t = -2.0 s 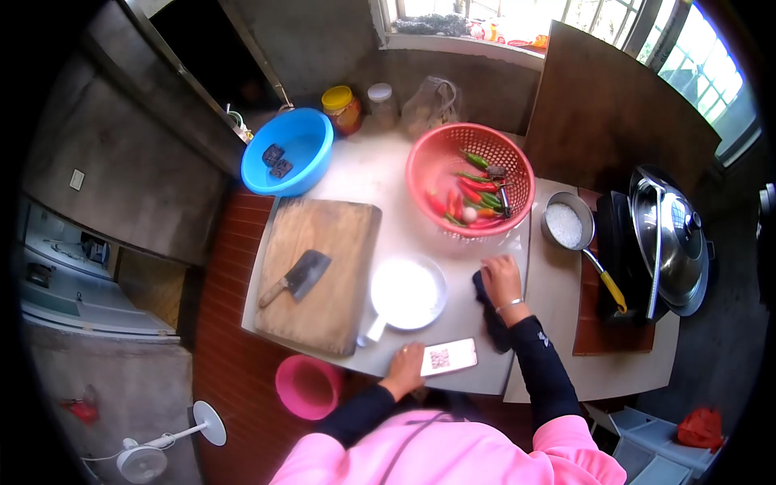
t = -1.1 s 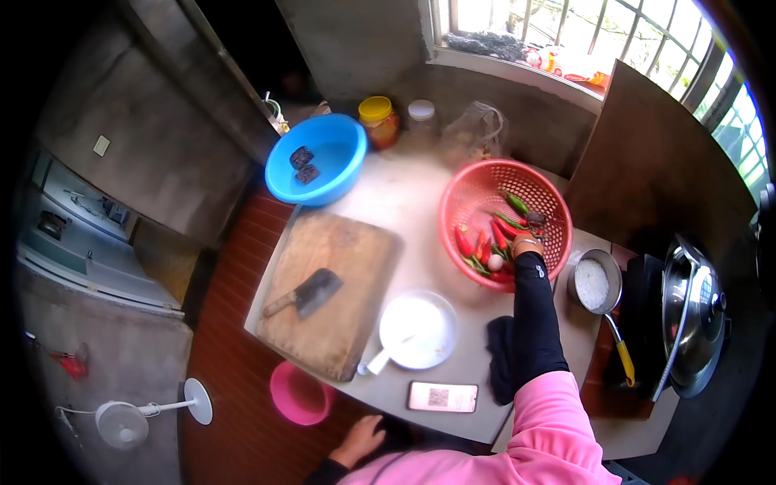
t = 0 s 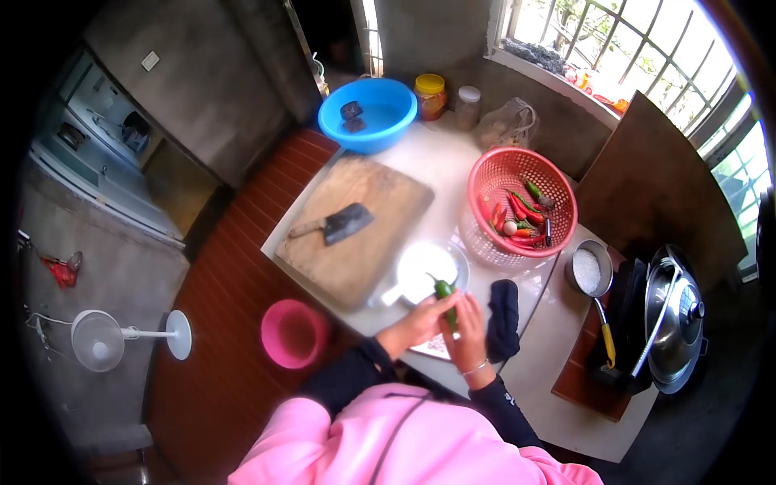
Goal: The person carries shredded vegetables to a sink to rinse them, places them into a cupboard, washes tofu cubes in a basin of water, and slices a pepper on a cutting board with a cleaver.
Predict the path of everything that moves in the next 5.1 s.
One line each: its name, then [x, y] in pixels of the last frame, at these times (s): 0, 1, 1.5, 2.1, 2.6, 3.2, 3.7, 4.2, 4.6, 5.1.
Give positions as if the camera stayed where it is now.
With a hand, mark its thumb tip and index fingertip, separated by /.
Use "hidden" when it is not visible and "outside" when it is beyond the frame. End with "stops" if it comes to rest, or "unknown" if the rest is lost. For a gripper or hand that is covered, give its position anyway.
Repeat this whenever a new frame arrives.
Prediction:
green pepper: [446, 302] [423, 338] [351, 363] [327, 387] [322, 396] [278, 388] [265, 410] [247, 440] [209, 451] [190, 417]
left hand: [454, 295]/[465, 293] [413, 351]/[410, 330] [339, 378]/[330, 363] [315, 409]/[317, 402] [303, 417]/[303, 409] [280, 402]/[281, 396] [277, 411]/[276, 410] [260, 437]/[261, 439] [224, 451]/[222, 452] [201, 418]/[200, 418]
right hand: [447, 320]/[459, 299] [428, 338]/[422, 338] [342, 366]/[337, 368] [315, 401]/[316, 397] [302, 404]/[304, 409] [307, 382]/[304, 382] [339, 339]/[335, 334] [279, 322]/[275, 321] [233, 335]/[231, 332] [232, 341]/[230, 339]

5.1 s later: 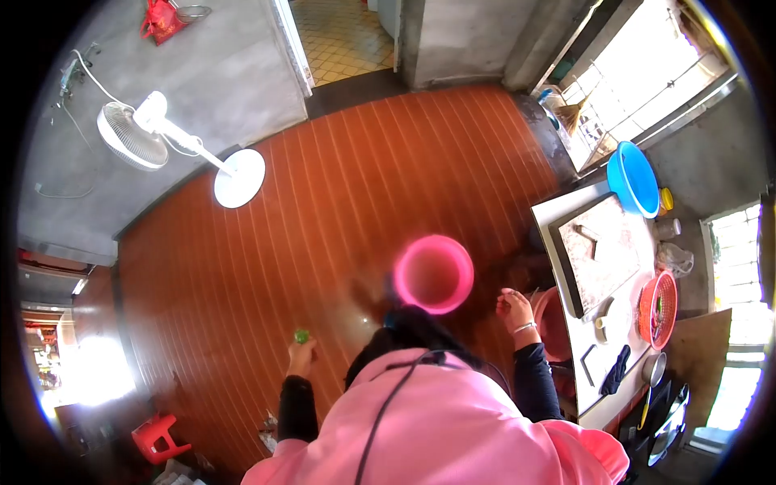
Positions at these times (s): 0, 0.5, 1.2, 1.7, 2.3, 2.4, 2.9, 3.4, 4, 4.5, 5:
green pepper: [302, 337] [291, 362] [368, 159] [403, 85] [498, 66] [509, 69] [578, 85] [644, 159] hidden hidden hidden
left hand: [313, 341]/[311, 340] [303, 362]/[300, 361] [378, 163]/[378, 162] [412, 92]/[411, 92] [500, 72]/[500, 73] [511, 74]/[510, 75] [581, 90]/[578, 92] [645, 160]/[642, 162] [639, 183]/[641, 188] [638, 180]/[638, 184] [633, 177]/[634, 182]
right hand: [508, 294]/[505, 289] [469, 254]/[465, 251] [502, 170]/[496, 169] [531, 131]/[529, 130] [562, 160]/[560, 159] [572, 170]/[570, 168] [596, 134]/[590, 136] [635, 204]/[632, 208] [640, 191]/[637, 193] [641, 188]/[642, 194] [628, 191]/[627, 194]

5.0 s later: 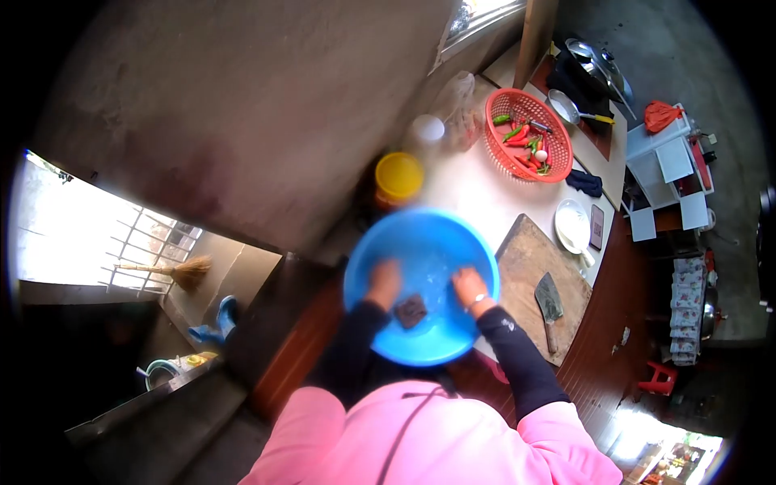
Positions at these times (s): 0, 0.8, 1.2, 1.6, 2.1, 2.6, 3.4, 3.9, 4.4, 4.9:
dark tofu cube: [379, 308] [379, 308] [379, 308] [378, 303] hidden hidden [409, 311] stops
dark tofu cube: [410, 310] [399, 300] [399, 294] [400, 288] [418, 253] stops
left hand: [390, 274]/[395, 266] [360, 299]/[350, 297] [361, 290]/[348, 286] [363, 291]/[349, 285] [364, 291]/[351, 286] [361, 291]/[348, 285] [359, 290]/[348, 288] [355, 289]/[344, 287] [358, 290]/[342, 284] [361, 287]/[349, 274]
right hand: [449, 291]/[445, 284] [413, 315]/[418, 312] [429, 331]/[425, 302] [390, 322]/[389, 288] [381, 324]/[366, 299] [415, 309]/[420, 281] [451, 333]/[456, 328] [462, 338]/[464, 337] [449, 330]/[450, 328] [434, 295]/[432, 288]

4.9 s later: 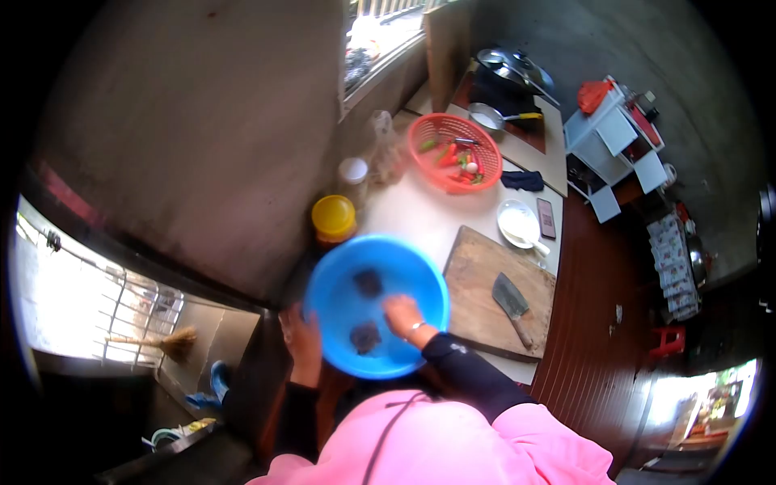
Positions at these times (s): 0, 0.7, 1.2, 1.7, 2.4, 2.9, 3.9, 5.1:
left hand: [312, 314]/[299, 304] [500, 302]/[500, 290] [501, 310]/[497, 286] [507, 302]/[506, 293] [499, 306]/[500, 296] [494, 311]/[497, 303] [500, 310]/[500, 307] [491, 312]/[493, 309]
right hand: [384, 314]/[381, 308] [522, 325]/[525, 315] [534, 319]/[539, 308] [528, 325]/[532, 314] [517, 317]/[520, 311] [527, 324]/[530, 321] [521, 321]/[524, 313] [528, 328]/[529, 325]

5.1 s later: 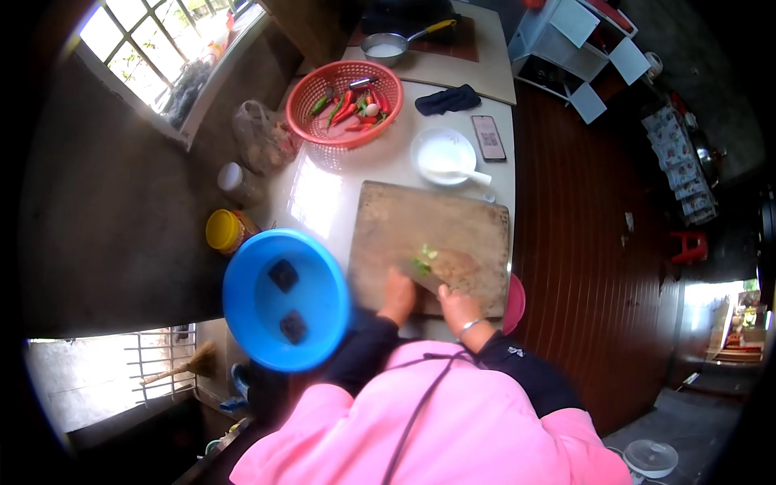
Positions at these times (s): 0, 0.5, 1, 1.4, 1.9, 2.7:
cleaver with wooden handle: [424, 279] [431, 268] [426, 279] [436, 267] [444, 267] [437, 267]
left hand: [407, 280]/[410, 275] [412, 280]/[412, 272] [408, 279]/[411, 276] [412, 281]/[413, 271] [410, 275]/[410, 265] [420, 269]/[417, 260]
right hand: [447, 298]/[449, 294] [442, 283]/[444, 275] [445, 298]/[448, 293] [445, 291]/[449, 280] [455, 287]/[459, 276] [445, 285]/[448, 277]

